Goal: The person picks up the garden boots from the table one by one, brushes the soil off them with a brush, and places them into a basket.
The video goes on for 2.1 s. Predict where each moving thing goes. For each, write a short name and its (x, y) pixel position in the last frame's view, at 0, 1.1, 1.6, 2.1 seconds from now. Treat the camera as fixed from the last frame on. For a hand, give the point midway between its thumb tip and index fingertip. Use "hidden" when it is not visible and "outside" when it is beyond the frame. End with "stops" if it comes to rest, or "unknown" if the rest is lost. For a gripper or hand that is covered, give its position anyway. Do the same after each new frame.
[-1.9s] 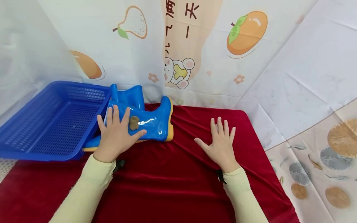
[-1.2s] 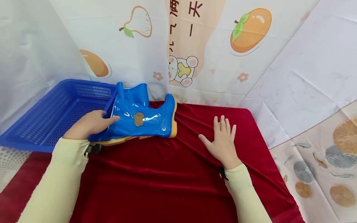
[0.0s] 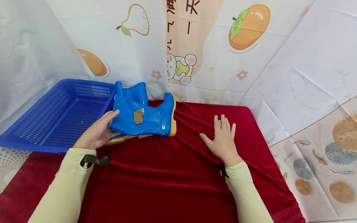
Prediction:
blue rubber boot with yellow sole: (146, 118) (156, 116) (159, 110) (155, 96)
brown soil clump: (138, 116) (150, 114) (159, 105) (171, 108)
left hand: (114, 110) (144, 122) (144, 108) (142, 85)

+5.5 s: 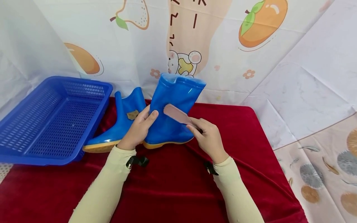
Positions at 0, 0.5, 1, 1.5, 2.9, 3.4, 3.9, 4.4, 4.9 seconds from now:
blue rubber boot with yellow sole: (172, 113) (172, 113) (172, 113) (174, 114) (181, 111) (178, 111) (179, 112) stops
pink cleaning brush: (183, 118) (187, 120) (190, 118) (193, 117) (231, 105) (227, 102) (217, 108) (215, 110) (215, 110)
left hand: (156, 105) (157, 105) (158, 106) (161, 110) (171, 99) (166, 98) (168, 99) (158, 106) (156, 110)
right hand: (186, 124) (190, 126) (193, 124) (197, 123) (232, 113) (227, 112) (218, 114) (214, 114) (214, 113)

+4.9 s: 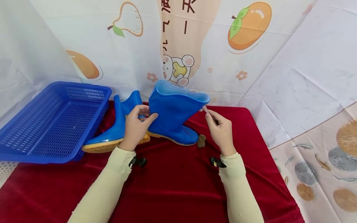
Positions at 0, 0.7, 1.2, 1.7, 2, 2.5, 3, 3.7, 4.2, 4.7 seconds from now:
blue rubber boot with yellow sole: (174, 114) (176, 113) (172, 110) (168, 110) (168, 110) (168, 109) (170, 109) (168, 110) (171, 103) (170, 106)
pink cleaning brush: (206, 110) (209, 111) (205, 107) (200, 109) (199, 110) (198, 110) (197, 111) (199, 110) (200, 106) (194, 110)
smaller brown soil clump: hidden hidden hidden hidden hidden hidden hidden (173, 95) (184, 91) (181, 97)
left hand: (151, 111) (156, 97) (154, 97) (151, 98) (151, 106) (172, 109) (173, 110) (165, 107) (165, 99) (162, 99)
right hand: (205, 112) (207, 113) (207, 113) (202, 115) (200, 115) (200, 115) (198, 116) (201, 116) (203, 112) (198, 116)

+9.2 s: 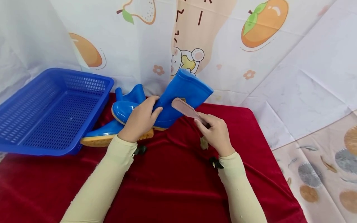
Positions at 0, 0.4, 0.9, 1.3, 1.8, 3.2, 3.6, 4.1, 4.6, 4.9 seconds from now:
pink cleaning brush: (190, 111) (188, 111) (194, 112) (190, 111) (192, 112) (192, 113) (196, 114) (199, 117) (203, 121) (194, 117)
smaller brown soil clump: (182, 100) (184, 102) (177, 100) (184, 101) (183, 98) (187, 101) (190, 102) (191, 103) (197, 138) (197, 138)
right hand: (194, 119) (192, 118) (198, 120) (194, 119) (196, 120) (195, 120) (199, 121) (203, 123) (207, 125) (199, 122)

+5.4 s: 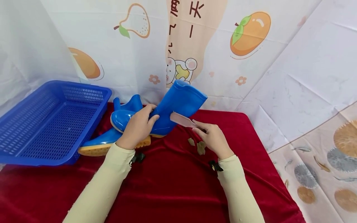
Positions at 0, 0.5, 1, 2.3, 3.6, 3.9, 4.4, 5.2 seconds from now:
pink cleaning brush: (188, 123) (185, 123) (189, 123) (192, 125) (205, 109) (201, 112) (214, 108) (213, 104)
right hand: (191, 126) (189, 128) (192, 128) (198, 137) (205, 119) (202, 122) (210, 117) (214, 116)

